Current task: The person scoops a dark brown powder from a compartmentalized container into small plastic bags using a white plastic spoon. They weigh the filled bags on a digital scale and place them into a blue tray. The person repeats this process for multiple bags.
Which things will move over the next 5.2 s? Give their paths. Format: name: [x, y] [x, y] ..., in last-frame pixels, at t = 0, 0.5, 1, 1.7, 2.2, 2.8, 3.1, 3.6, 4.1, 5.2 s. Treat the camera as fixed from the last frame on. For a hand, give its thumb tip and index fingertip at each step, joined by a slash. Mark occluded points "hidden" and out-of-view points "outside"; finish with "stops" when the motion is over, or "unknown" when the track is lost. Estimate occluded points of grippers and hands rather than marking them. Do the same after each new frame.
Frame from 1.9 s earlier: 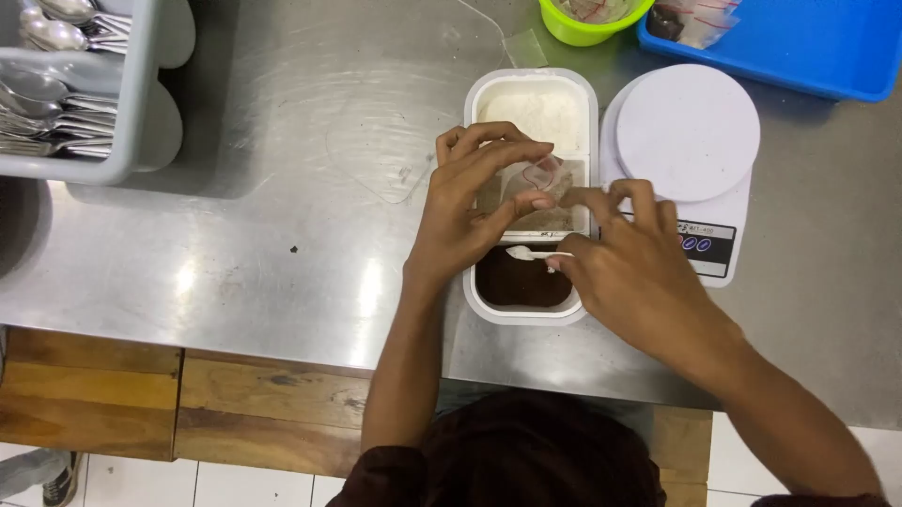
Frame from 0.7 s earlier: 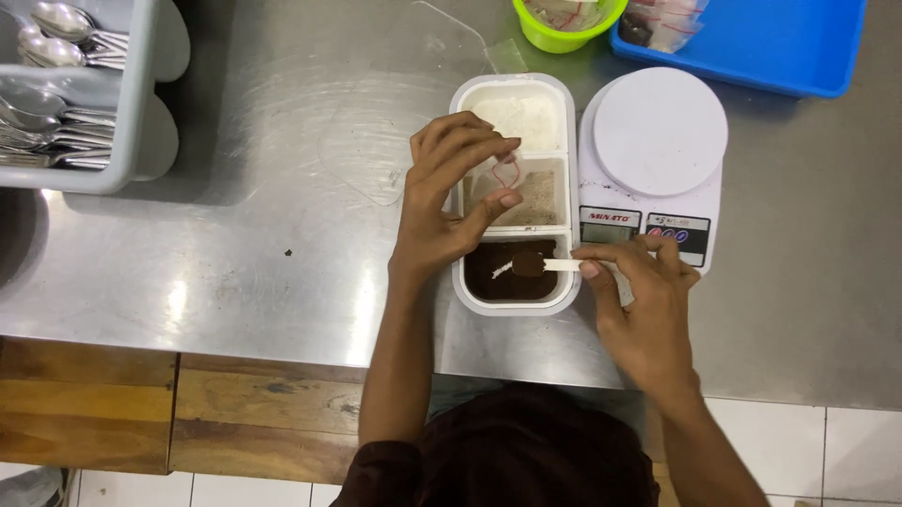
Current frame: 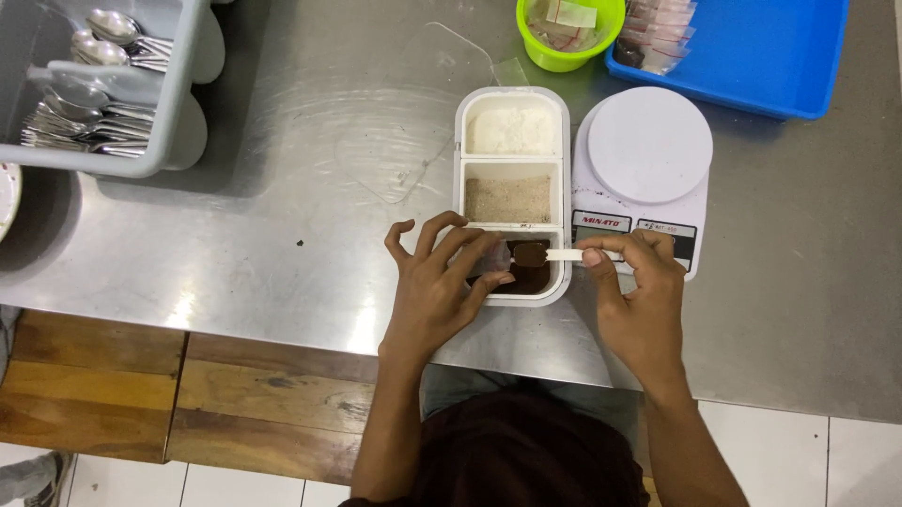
white plastic spoon: [560, 255] [552, 250] [533, 253] [564, 249] [542, 254] [545, 252] [575, 247] [543, 251] [532, 259] [513, 256]
small clear zip bag: [490, 259] [514, 254] [497, 259] [490, 259] [485, 256] [485, 256] [493, 256] [505, 259] [501, 264] [485, 264]
left hand: [509, 272]/[500, 237] [529, 270]/[521, 233] [514, 271]/[504, 238] [506, 273]/[499, 247] [500, 270]/[491, 247] [499, 269]/[496, 234] [506, 269]/[502, 239] [516, 271]/[508, 242] [514, 278]/[512, 249] [499, 279]/[493, 249]
right hand: [593, 249]/[579, 249] [567, 241]/[557, 242] [549, 253]/[547, 247] [590, 248]/[578, 243] [546, 247]/[546, 240] [572, 249]/[565, 237] [610, 245]/[609, 233] [572, 249]/[569, 237] [560, 253]/[547, 258] [525, 260]/[518, 260]

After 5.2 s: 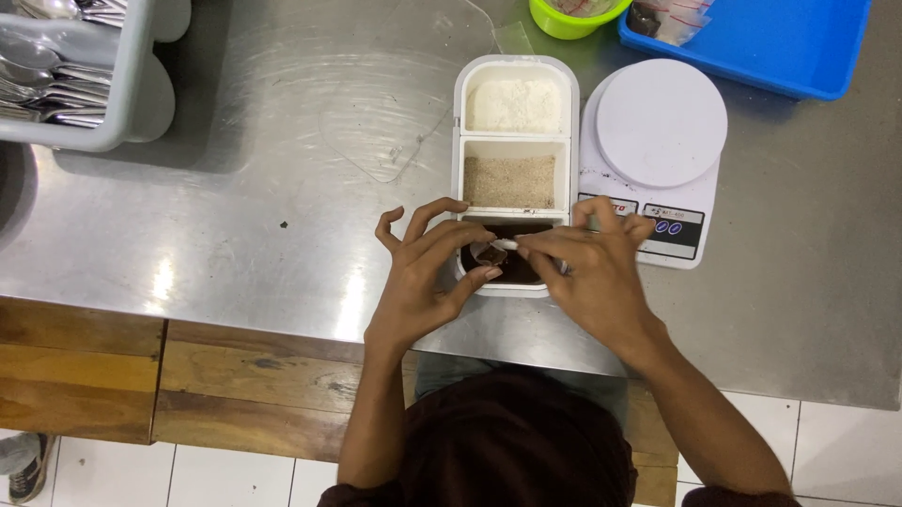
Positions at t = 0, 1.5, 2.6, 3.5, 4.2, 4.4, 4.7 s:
white plastic spoon: [516, 245] [559, 244] [552, 237] [588, 245] [543, 242] stops
small clear zip bag: [488, 255] [518, 247] [517, 246] [497, 248] [511, 245] [508, 242] [523, 229]
left hand: [502, 271]/[497, 240] [524, 257]/[519, 228] [524, 247]/[525, 220] [515, 264]/[512, 231] [520, 244]/[506, 229] [519, 249]/[497, 226] [490, 256]/[494, 263]
right hand: [528, 250]/[521, 250] [584, 234]/[571, 225] [572, 238]/[575, 218] [616, 242]/[622, 236] [519, 249]/[520, 243] [523, 237]/[525, 236] [541, 223]/[545, 228]

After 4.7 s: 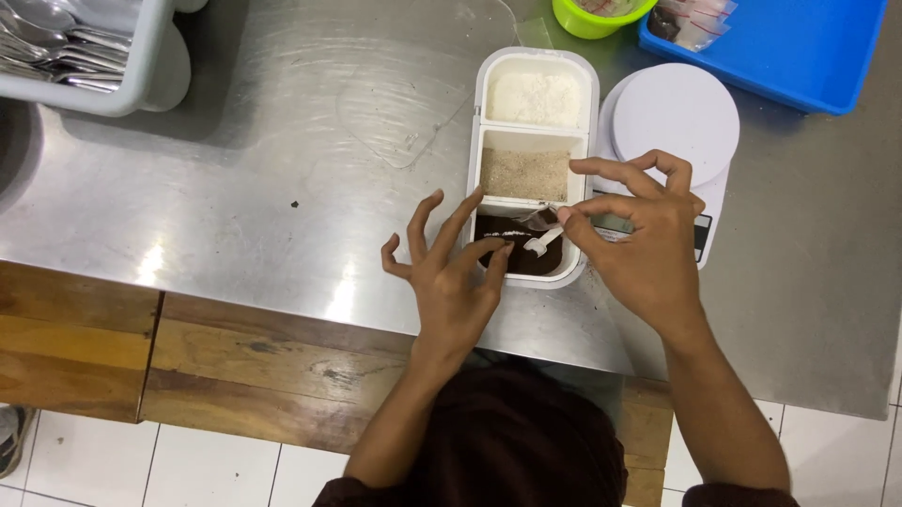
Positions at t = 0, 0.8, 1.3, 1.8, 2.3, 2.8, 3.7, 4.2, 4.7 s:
small clear zip bag: [540, 218] [542, 240] [538, 239] [539, 239] [546, 238] [539, 238] [535, 239] [542, 241] [547, 248]
left hand: [504, 244]/[507, 251] [524, 238]/[525, 244] [525, 236]/[524, 237] [523, 238]/[521, 237] [523, 243]/[528, 243] [529, 240]/[528, 241] [537, 283]/[519, 220] [556, 287]/[490, 213] [566, 284]/[535, 215]
right hand: [557, 213]/[561, 218] [560, 230]/[561, 231] [562, 237]/[562, 227] [566, 231]/[568, 236] [574, 224]/[575, 235] [555, 234]/[554, 241] [555, 236]/[558, 238] [570, 236]/[568, 241] [568, 242]/[567, 247]

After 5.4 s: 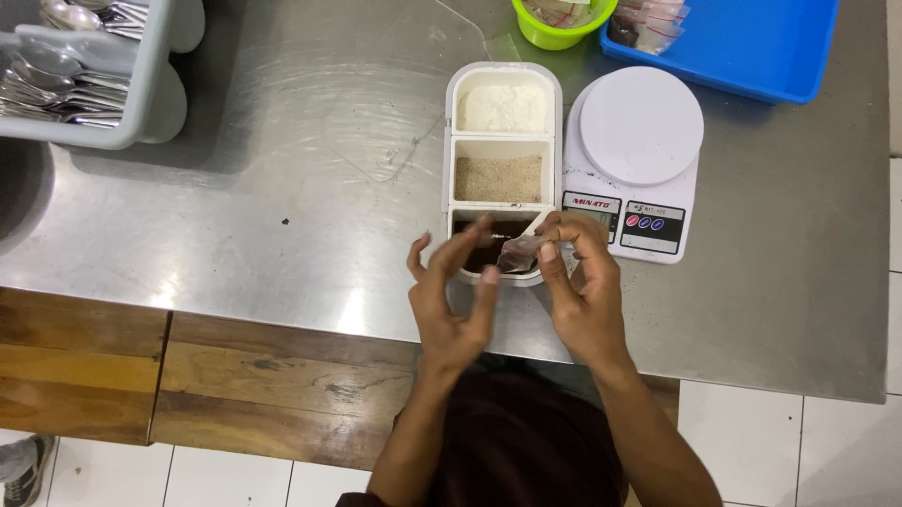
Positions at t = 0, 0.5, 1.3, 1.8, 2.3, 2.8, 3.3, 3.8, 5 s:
white plastic spoon: [530, 230] [530, 230] [530, 230] [518, 207] [519, 213] [532, 229] [560, 231] [542, 224] [538, 230]
small clear zip bag: [517, 253] [505, 254] [442, 251] [445, 231] [457, 226] [460, 242] [501, 238] [515, 238] [478, 240]
left hand: [499, 270]/[479, 225] [537, 274]/[495, 218] [472, 253]/[441, 211] [463, 234]/[447, 181] [482, 236]/[465, 189] [484, 253]/[462, 204] [519, 247]/[504, 205] [521, 244]/[516, 207] [499, 252]/[486, 201]
right hand: [547, 245]/[535, 249] [530, 251]/[530, 253] [538, 214]/[561, 188] [535, 222]/[527, 226] [536, 229]/[531, 227] [562, 234]/[571, 222] [598, 231]/[612, 223] [561, 227]/[562, 212] [552, 234]/[557, 220]

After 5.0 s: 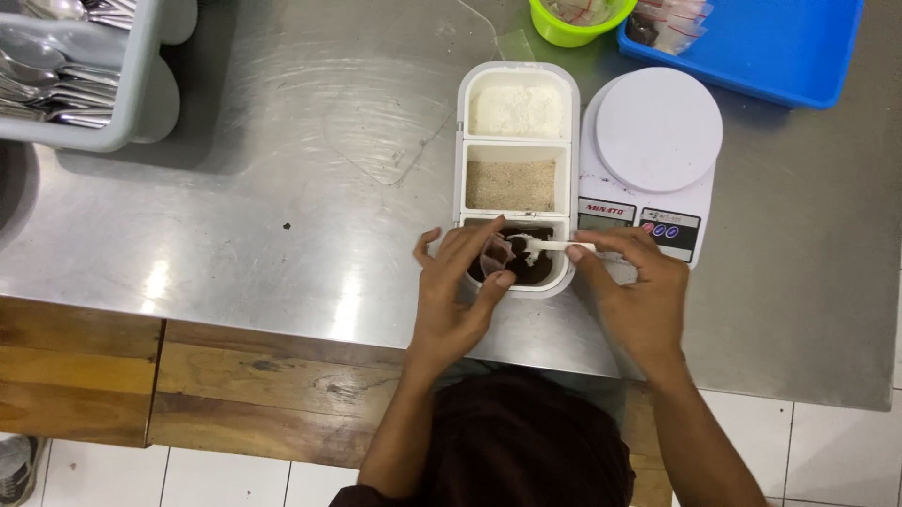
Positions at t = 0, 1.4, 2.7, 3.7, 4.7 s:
white plastic spoon: [557, 246] [565, 241] [538, 245] stops
small clear zip bag: [495, 256] [512, 259] [536, 236] [531, 253] [539, 237]
left hand: [516, 270]/[503, 216] [521, 268]/[522, 223] [488, 268]/[495, 264] [518, 244]/[512, 247] [496, 244]/[493, 239]
right hand: [569, 249]/[575, 234] [608, 234]/[612, 240] [558, 234]/[552, 234] [547, 235]/[548, 247] [569, 228]/[566, 237]

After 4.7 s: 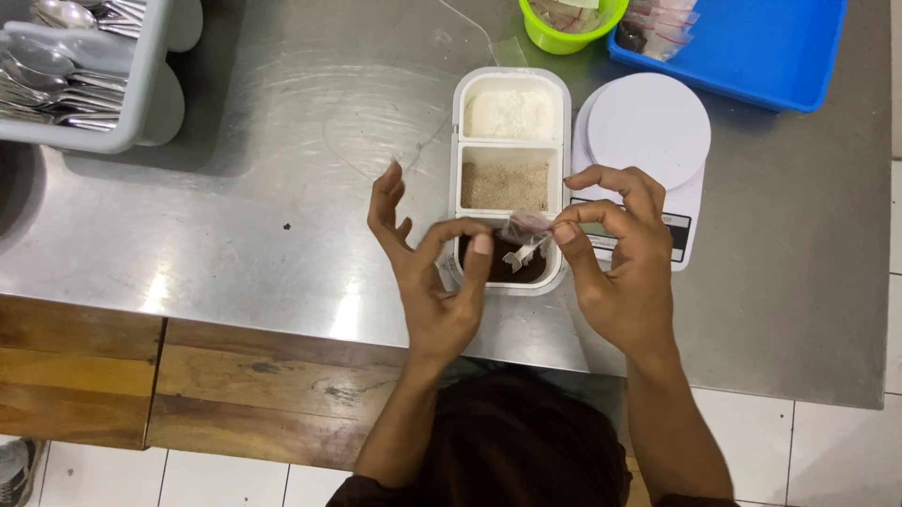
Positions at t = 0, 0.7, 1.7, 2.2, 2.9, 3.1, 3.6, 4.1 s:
small clear zip bag: [526, 228] [533, 243] [524, 246] [630, 253] [678, 139] [672, 129] [682, 128] [682, 128]
left hand: [488, 238]/[485, 234] [526, 262]/[526, 234] [508, 225]/[542, 227] [582, 286]/[588, 271] [624, 322]/[630, 306] [627, 325]/[634, 309] [634, 336]/[632, 326] [623, 351]/[631, 339]
right hand: [557, 223]/[556, 233] [566, 229]/[558, 238] [525, 262]/[528, 236] [640, 259]/[654, 251] [676, 129]/[692, 108] [675, 112]/[690, 98] outside outside

